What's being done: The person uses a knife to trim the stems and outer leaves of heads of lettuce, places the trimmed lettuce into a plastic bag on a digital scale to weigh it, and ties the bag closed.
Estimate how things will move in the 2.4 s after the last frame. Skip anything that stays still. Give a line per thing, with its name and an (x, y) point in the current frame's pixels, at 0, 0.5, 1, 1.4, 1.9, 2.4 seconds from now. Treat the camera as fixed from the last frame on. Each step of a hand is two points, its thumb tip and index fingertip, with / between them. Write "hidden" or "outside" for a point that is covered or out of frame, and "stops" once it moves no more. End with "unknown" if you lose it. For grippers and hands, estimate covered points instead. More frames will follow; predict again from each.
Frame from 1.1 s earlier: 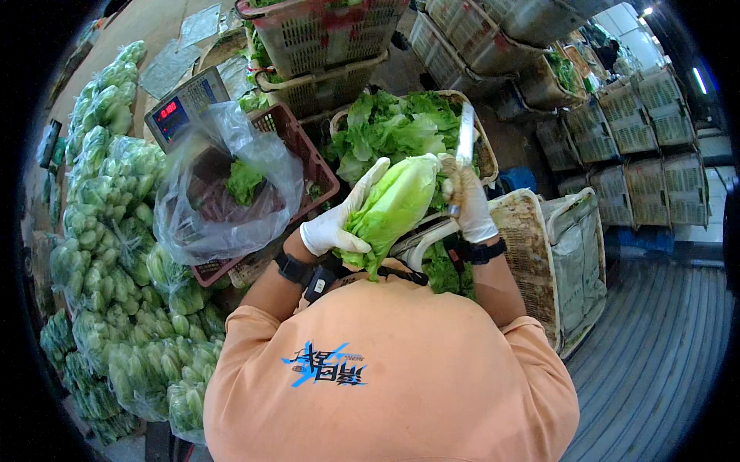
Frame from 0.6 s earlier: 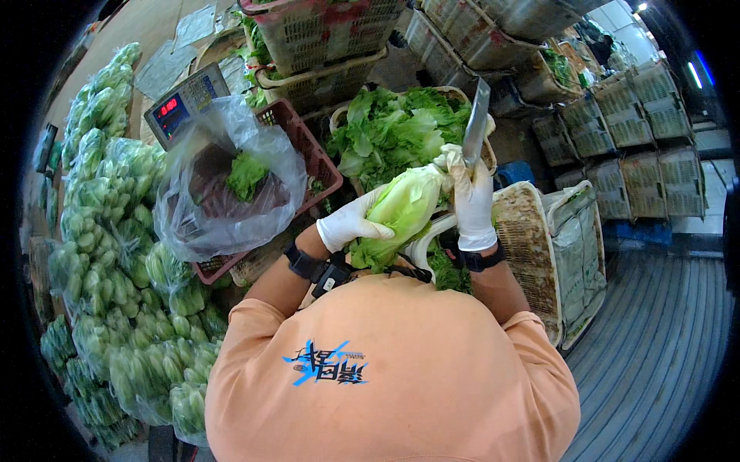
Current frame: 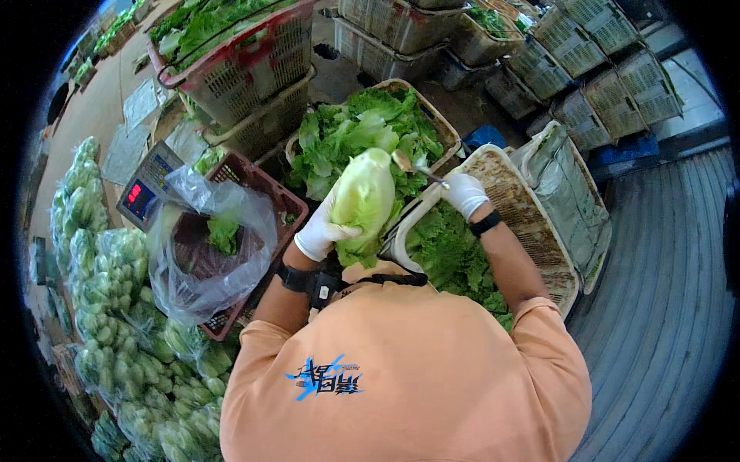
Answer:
pale green romaine lettuce head: (363, 203) (224, 239) (239, 215) (241, 223) (262, 216) (262, 216)
steel knife: (428, 174) (458, 242) (494, 233) (489, 270) hidden hidden
leafy lettuce head with brown stem: hidden hidden hidden (480, 255) (471, 261) (463, 249)
left hand: (354, 231)/(365, 177) (219, 250)/(230, 216) (259, 229)/(252, 212) (236, 269)/(229, 247) (214, 273)/(211, 267) (418, 254)/(442, 198)
right hand: (437, 184)/(441, 182) (460, 248)/(462, 264) (481, 249)/(480, 257) (474, 276)/(476, 285) (437, 248)/(448, 258) (480, 252)/(465, 250)

